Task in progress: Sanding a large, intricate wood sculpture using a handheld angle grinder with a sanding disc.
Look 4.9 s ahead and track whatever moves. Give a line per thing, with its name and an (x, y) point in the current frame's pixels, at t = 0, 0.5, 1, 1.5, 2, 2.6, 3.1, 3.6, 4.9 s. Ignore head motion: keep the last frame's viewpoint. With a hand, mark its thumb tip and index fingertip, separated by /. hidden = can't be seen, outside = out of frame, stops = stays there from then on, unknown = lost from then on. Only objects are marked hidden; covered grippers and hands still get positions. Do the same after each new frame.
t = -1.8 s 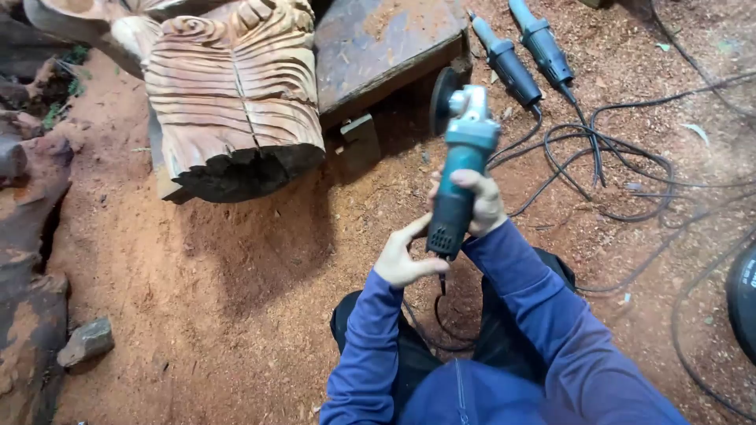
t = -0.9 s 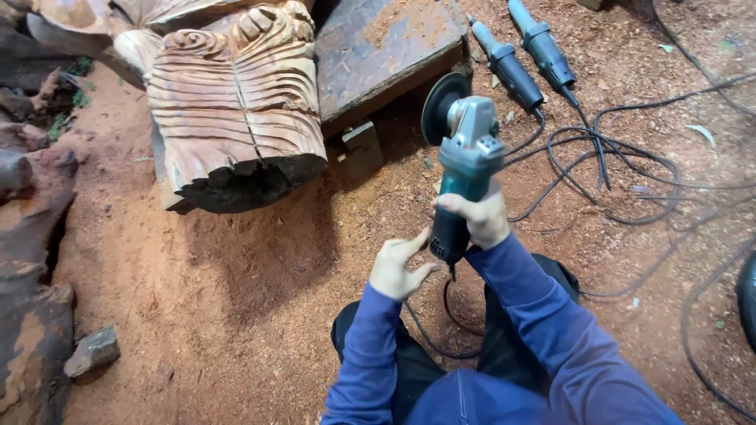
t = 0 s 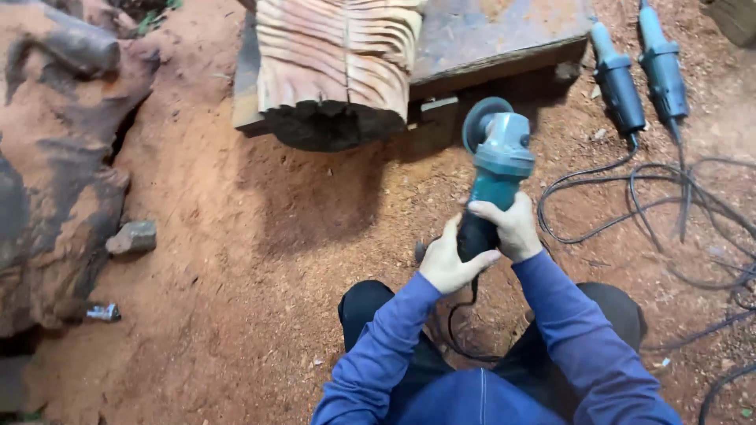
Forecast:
teal angle grinder with sanding disc: (494, 179) (429, 167) (438, 149) (442, 133) (455, 128) (396, 117) (424, 130) (439, 110) (432, 62)
left hand: (497, 257)/(463, 213) (455, 235)/(411, 193) (467, 217)/(424, 177) (475, 194)/(431, 160) (484, 193)/(438, 155) (460, 171)/(395, 155) (477, 191)/(416, 165) (476, 170)/(425, 144) (462, 121)/(420, 95)
right hand: (466, 203)/(480, 193) (414, 186)/(426, 176) (424, 165)/(432, 159) (429, 152)/(435, 148) (439, 149)/(451, 143) (380, 144)/(397, 119) (412, 156)/(426, 138) (421, 131)/(435, 119) (414, 79)/(433, 72)

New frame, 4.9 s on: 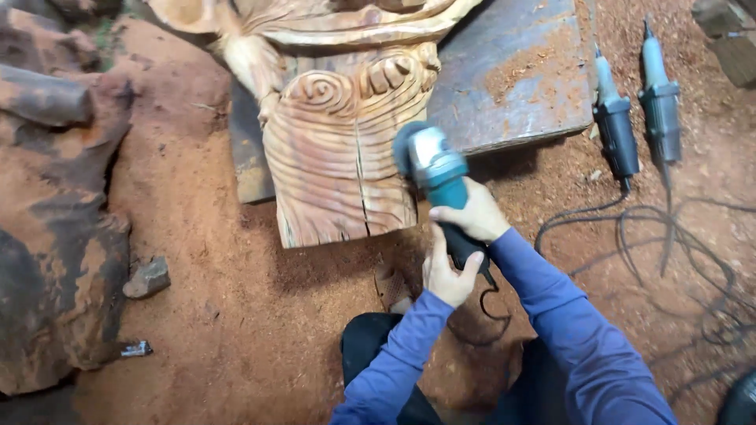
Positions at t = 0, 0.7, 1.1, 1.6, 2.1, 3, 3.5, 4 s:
teal angle grinder with sanding disc: (444, 189) (424, 189) (457, 190) (447, 172) (445, 159) (449, 130) (517, 128) (492, 71)
left hand: (477, 258)/(434, 220) (454, 259)/(407, 214) (477, 249)/(438, 201) (472, 244)/(431, 204) (479, 229)/(431, 194) (462, 196)/(429, 151) (523, 183)/(499, 146) (384, 20)/(396, 41)
right hand: (429, 213)/(444, 190) (408, 215)/(436, 188) (442, 216)/(456, 198) (423, 190)/(447, 175) (427, 182)/(450, 156) (430, 157)/(447, 140) (507, 173)/(514, 163) (459, 101)/(503, 70)

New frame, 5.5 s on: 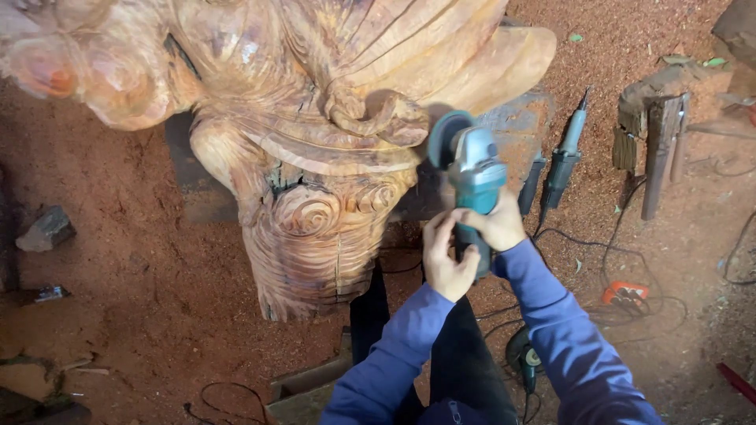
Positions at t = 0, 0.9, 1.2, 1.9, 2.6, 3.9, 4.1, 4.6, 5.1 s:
teal angle grinder with sanding disc: (477, 189) (457, 186) (463, 185) (459, 182) (462, 181) (375, 168) (386, 169) (416, 147) (432, 143)
left hand: (471, 245)/(455, 211) (456, 236)/(436, 208) (459, 231)/(440, 202) (465, 225)/(443, 197) (469, 210)/(459, 205) (398, 241)/(391, 194) (403, 245)/(398, 192) (426, 230)/(424, 166) (448, 230)/(428, 159)
right hand: (451, 214)/(467, 189) (437, 215)/(447, 192) (441, 209)/(452, 188) (441, 209)/(450, 183) (453, 209)/(476, 186) (344, 194)/(390, 171) (349, 188)/(391, 174) (387, 156)/(421, 149) (396, 146)/(416, 145)

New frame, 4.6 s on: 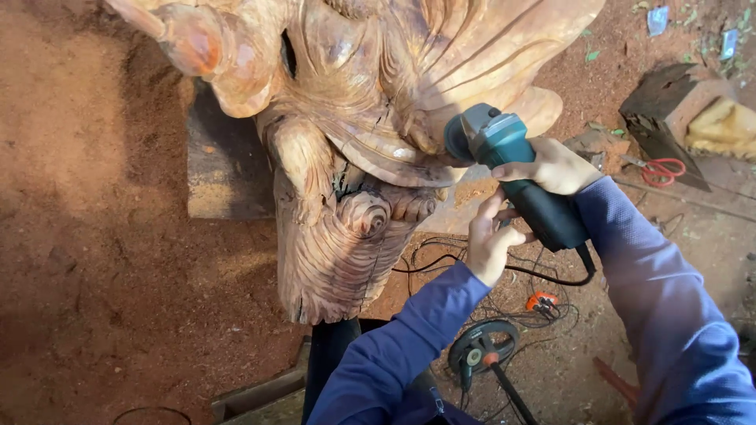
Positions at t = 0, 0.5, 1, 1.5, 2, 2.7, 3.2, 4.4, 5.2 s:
teal angle grinder with sanding disc: (514, 169) (526, 167) (559, 217) (498, 197) (545, 173) (545, 167) (644, 155) (585, 188) (598, 164)
left hand: (522, 234)/(509, 183) (533, 235)/(507, 178) (561, 246)/(546, 216) (508, 210)/(493, 210) (542, 182)/(526, 182) (564, 172)/(539, 176) (546, 184)/(538, 180) (610, 227)/(587, 212) (599, 201)/(584, 176)
right hand: (494, 173)/(509, 170) (505, 166)/(502, 166) (543, 222)/(550, 208) (491, 219)/(498, 196) (539, 184)/(547, 177) (544, 190)/(548, 165) (624, 168)/(639, 141) (566, 205)/(564, 200) (578, 199)/(577, 196)

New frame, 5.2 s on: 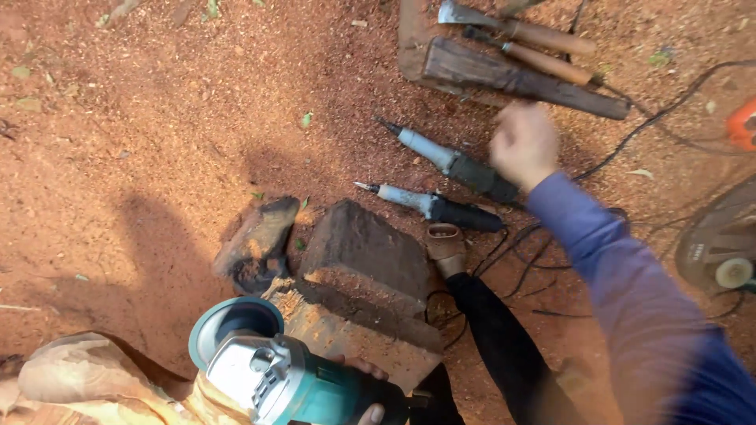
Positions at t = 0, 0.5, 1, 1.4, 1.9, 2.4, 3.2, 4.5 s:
teal angle grinder with sanding disc: (305, 384) (309, 376) (307, 367) (325, 361) (329, 361) (327, 357) (337, 347) (340, 350)
larger die grinder with grey-green body: (456, 165) (456, 165) (456, 165) (456, 165) (456, 165) (456, 165) (491, 162) hidden
pair of wooden-handled chisels: (522, 42) (506, 32) (558, 30) (527, 175) (558, 70) (549, 59) (533, 41) hidden
left hand: (380, 403)/(342, 358) (383, 398)/(347, 348) (377, 387)/(342, 346) (392, 384)/(348, 360) (400, 388)/(378, 356) (402, 385)/(379, 353) (407, 379)/(377, 350) (404, 385)/(390, 365)
right hand: (502, 132)/(498, 122) (510, 62)/(529, 29) (541, 56)/(558, 32) (505, 176)/(511, 168) (535, 81)/(547, 51) unknown

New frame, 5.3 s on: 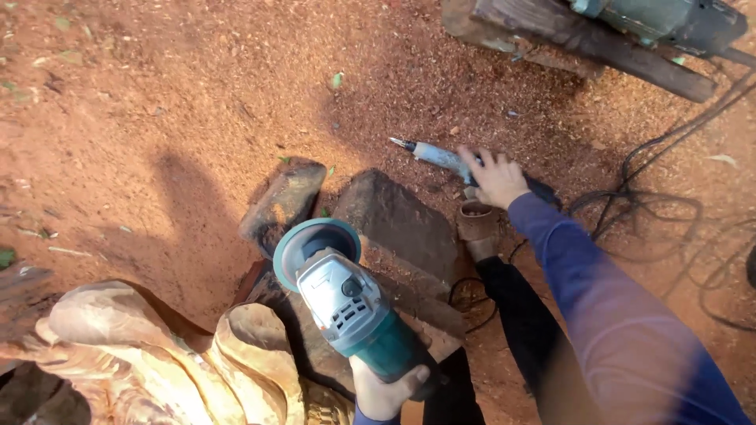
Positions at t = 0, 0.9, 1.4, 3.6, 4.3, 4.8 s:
teal angle grinder with sanding disc: (365, 323) (366, 348) (368, 337) (411, 332) outside outside
smaller die grinder with black body: (472, 170) (513, 99) (521, 96) outside stops
left hand: (427, 362)/(406, 339) (422, 406)/(417, 371) (430, 386)/(390, 345) outside/(437, 344) outside outside
right hand: (474, 193)/(469, 146) (515, 127)/(533, 81) (511, 124)/(539, 77) (689, 33)/outside outside outside

